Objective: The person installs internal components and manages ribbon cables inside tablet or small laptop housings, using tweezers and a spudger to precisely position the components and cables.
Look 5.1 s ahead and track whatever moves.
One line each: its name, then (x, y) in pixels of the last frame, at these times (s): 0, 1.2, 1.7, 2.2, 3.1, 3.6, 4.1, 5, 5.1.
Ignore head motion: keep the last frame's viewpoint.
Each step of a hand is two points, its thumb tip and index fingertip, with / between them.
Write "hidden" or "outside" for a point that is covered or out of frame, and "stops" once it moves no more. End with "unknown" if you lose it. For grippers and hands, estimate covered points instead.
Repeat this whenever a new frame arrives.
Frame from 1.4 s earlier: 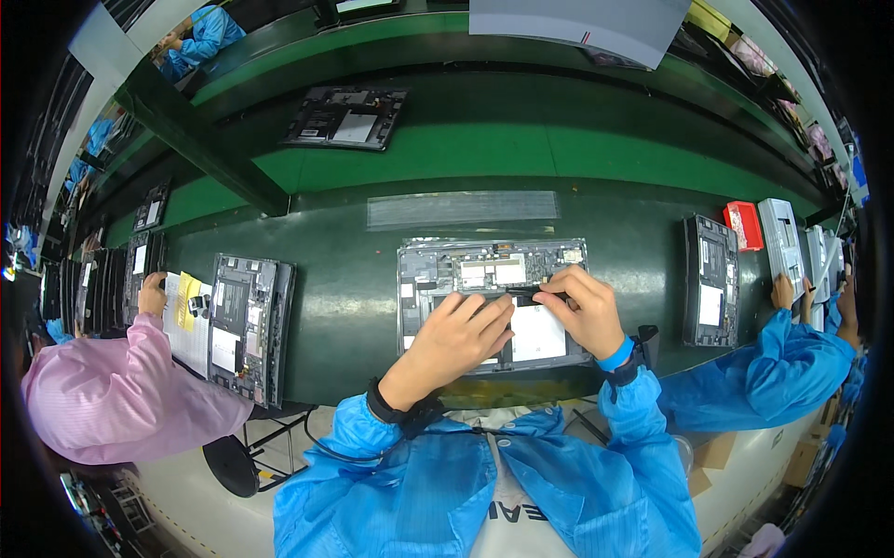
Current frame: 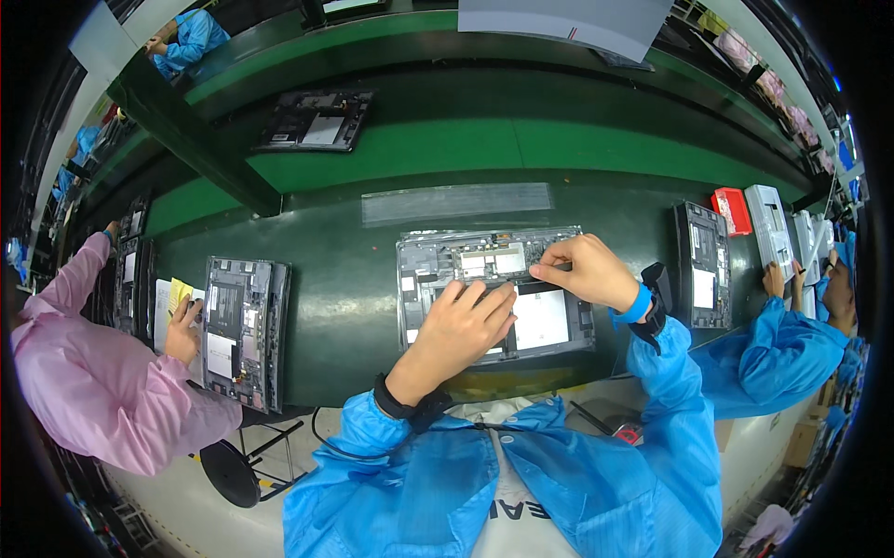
black tweezers: (548, 269) (524, 243) (533, 309) (561, 299) (550, 399) (555, 368) (553, 382) (563, 338) (562, 337)
left hand: (508, 319)/(511, 295) (506, 407)/(533, 392) (499, 399)/(525, 373) (494, 412)/(515, 392) (507, 406)/(510, 397) (505, 402)/(521, 370) (500, 401)/(520, 371) (482, 377)/(503, 330) (482, 377)/(503, 330)
right hand: (534, 271)/(547, 271) (520, 262)/(529, 246) (530, 292)/(515, 274) (553, 320)/(555, 288) (524, 407)/(521, 398) (540, 370)/(543, 359) (533, 376)/(538, 365) (539, 344)/(543, 325) (538, 344)/(541, 325)

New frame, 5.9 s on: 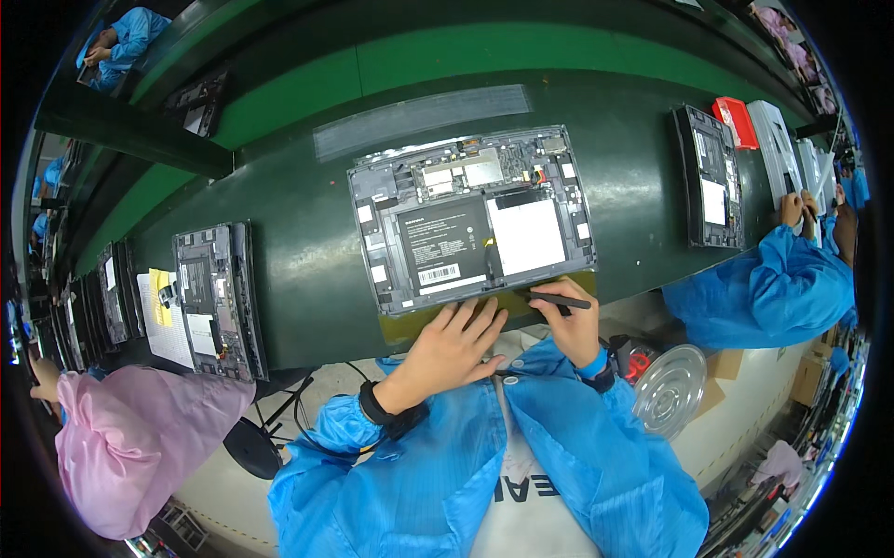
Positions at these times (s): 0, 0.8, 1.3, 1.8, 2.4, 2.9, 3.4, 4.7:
black tweezers: (555, 299) (622, 313) (601, 102) (542, 119) (626, 120) hidden hidden hidden
open tablet housing with battery: (474, 220) (474, 220) (474, 220) (474, 220) (474, 220) (478, 208) (495, 25) (403, 21)
small yellow tape piece: hidden hidden (573, 149) (531, 179) (525, 181) hidden hidden hidden
left hand: (499, 356)/(503, 310) (496, 360)/(507, 323) (529, 206)/(536, 161) (528, 232)/(542, 194) (506, 237)/(508, 187) (387, 279)/(343, 219) (404, 295)/(407, 278) (455, 345)/(450, 329)
right hand: (532, 302)/(536, 290) (591, 316)/(607, 299) (594, 124)/(621, 63) (536, 144)/(548, 66) (610, 128)/(602, 118) (593, 224)/(600, 187) (567, 24)/(560, 24) (407, 351)/(397, 335)

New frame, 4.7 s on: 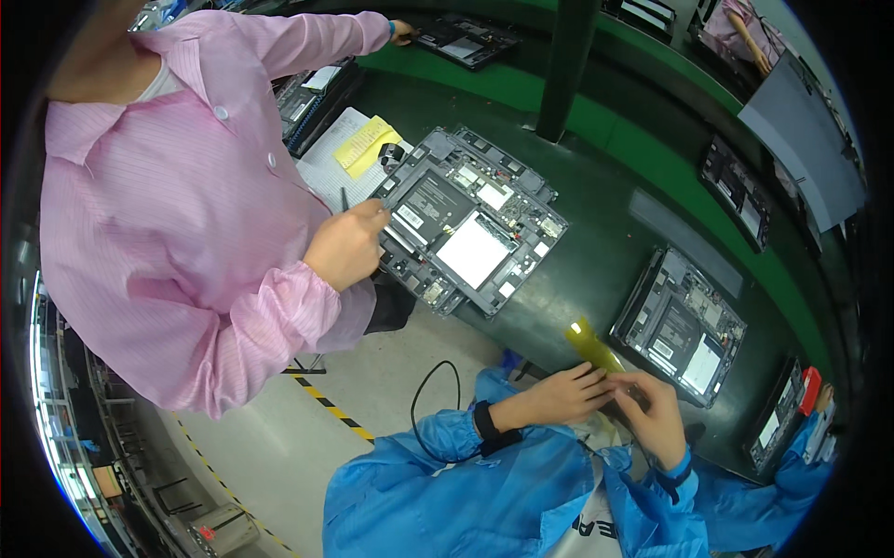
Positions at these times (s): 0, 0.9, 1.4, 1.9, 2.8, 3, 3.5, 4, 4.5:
black tweezers: hidden (579, 267) (737, 388) (716, 442) (655, 417) (653, 423) (667, 433) (768, 342) (743, 309)
open tablet housing with battery: (468, 223) (511, 226) (697, 334) (688, 329) stops
small yellow tape piece: hidden hidden hidden hidden hidden hidden hidden (752, 356) (733, 339)
left hand: (591, 411)/(602, 397) (596, 408)/(625, 384) (592, 405)/(615, 389) (626, 418)/(645, 406) (605, 429)/(631, 404) (605, 431)/(631, 406) (606, 429)/(633, 406) (704, 363)/(730, 338) (696, 370)/(719, 351)
right hand: (615, 394)/(611, 378) (562, 272)/(571, 255) (729, 385)/(730, 365) (709, 430)/(702, 425) (644, 409)/(650, 407) (644, 412)/(650, 411) (654, 421)/(669, 415) (763, 348)/(789, 323) (733, 322)/(761, 283)

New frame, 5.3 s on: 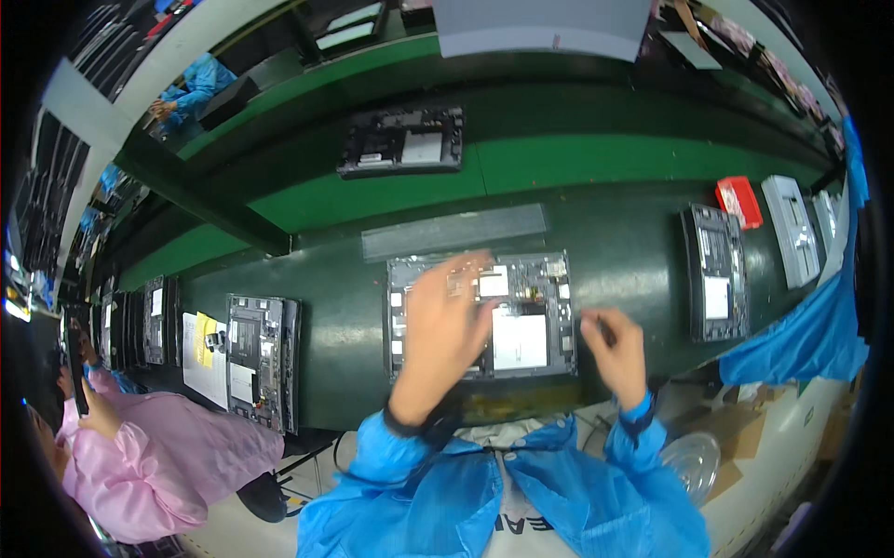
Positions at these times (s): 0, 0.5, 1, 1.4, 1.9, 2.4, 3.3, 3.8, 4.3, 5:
black tweezers: (605, 329) (581, 331) (646, 215) (632, 136) (568, 271) (530, 279) (520, 285) (521, 300) stops
open tablet housing with battery: (482, 314) (474, 314) (516, 221) (530, 135) stops
left hand: (485, 302)/(476, 255) (408, 370)/(379, 312) (420, 301)/(392, 249) (497, 351)/(498, 326) (492, 320)/(486, 287) (486, 331)/(486, 317) (483, 336)/(485, 321) stops
right hand: (586, 324)/(587, 314) (563, 339)/(572, 309) (616, 209)/(618, 192) (620, 131)/(618, 131) (569, 256)/(566, 257) (547, 276)/(547, 270) (538, 285)/(535, 280) (536, 304)/(534, 291) stops

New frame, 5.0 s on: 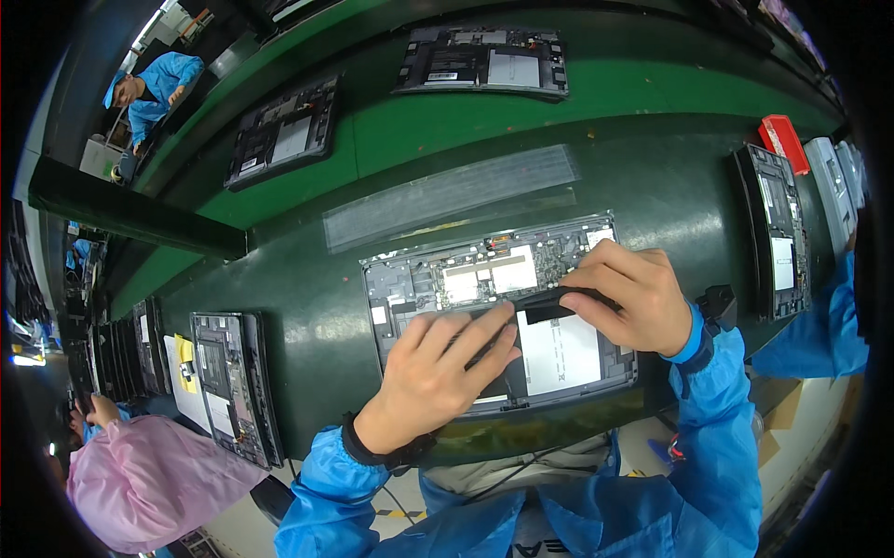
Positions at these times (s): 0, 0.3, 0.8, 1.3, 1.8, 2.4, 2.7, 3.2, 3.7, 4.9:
black tweezers: (550, 296) (547, 296) (545, 297) (544, 298) (547, 296) (547, 293) (568, 286) (566, 284) (566, 283) (541, 237)
right hand: (567, 301)/(574, 285) (564, 305)/(562, 283) (563, 304)/(560, 284) (563, 306)/(561, 285) (564, 305)/(561, 285) (565, 299)/(568, 281) (575, 286)/(585, 272) (563, 284)/(584, 284) (556, 283)/(573, 286) (540, 282)/(538, 238)

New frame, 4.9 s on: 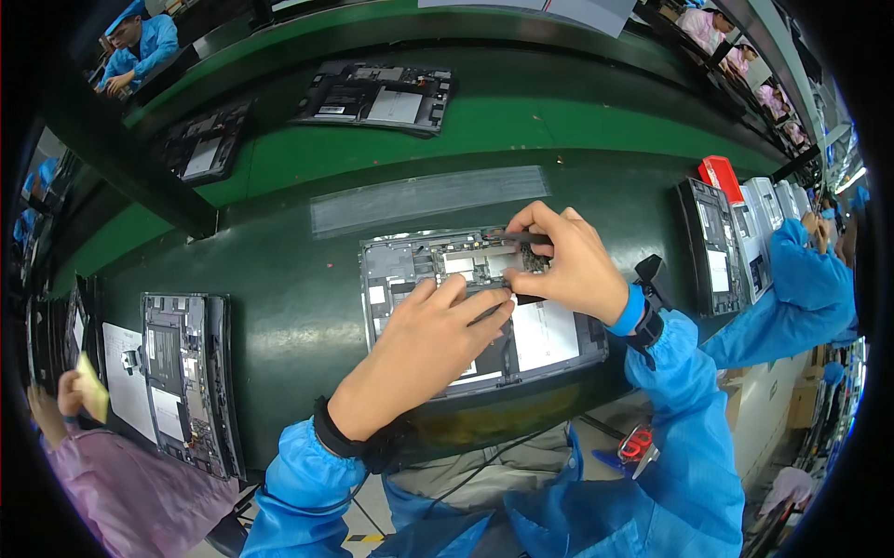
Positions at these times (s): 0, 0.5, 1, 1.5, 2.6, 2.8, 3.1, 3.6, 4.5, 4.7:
black tweezers: (522, 237) (535, 316) (549, 389) (559, 453) (574, 405) (592, 416) (638, 351) (567, 327) (570, 399) (565, 405)
small yellow tape piece: hidden hidden hidden hidden hidden hidden (566, 342) (496, 326) stops
left hand: (484, 339)/(504, 313) (489, 337)/(510, 308) (496, 438)/(514, 431) (512, 463)/(519, 453) (522, 439)/(537, 415) (522, 437)/(536, 413) (499, 415)/(518, 382) (489, 396)/(502, 352) (518, 449)/(522, 415) (522, 451)/(525, 418)
right hand: (520, 277)/(520, 238) (544, 298)/(514, 279) (515, 435)/(522, 412) (524, 471)/(530, 449) (547, 401)/(552, 388) (561, 411)/(571, 398) (599, 362)/(614, 339) (544, 344)/(547, 323) (547, 404)/(552, 393) (544, 407)/(550, 393)

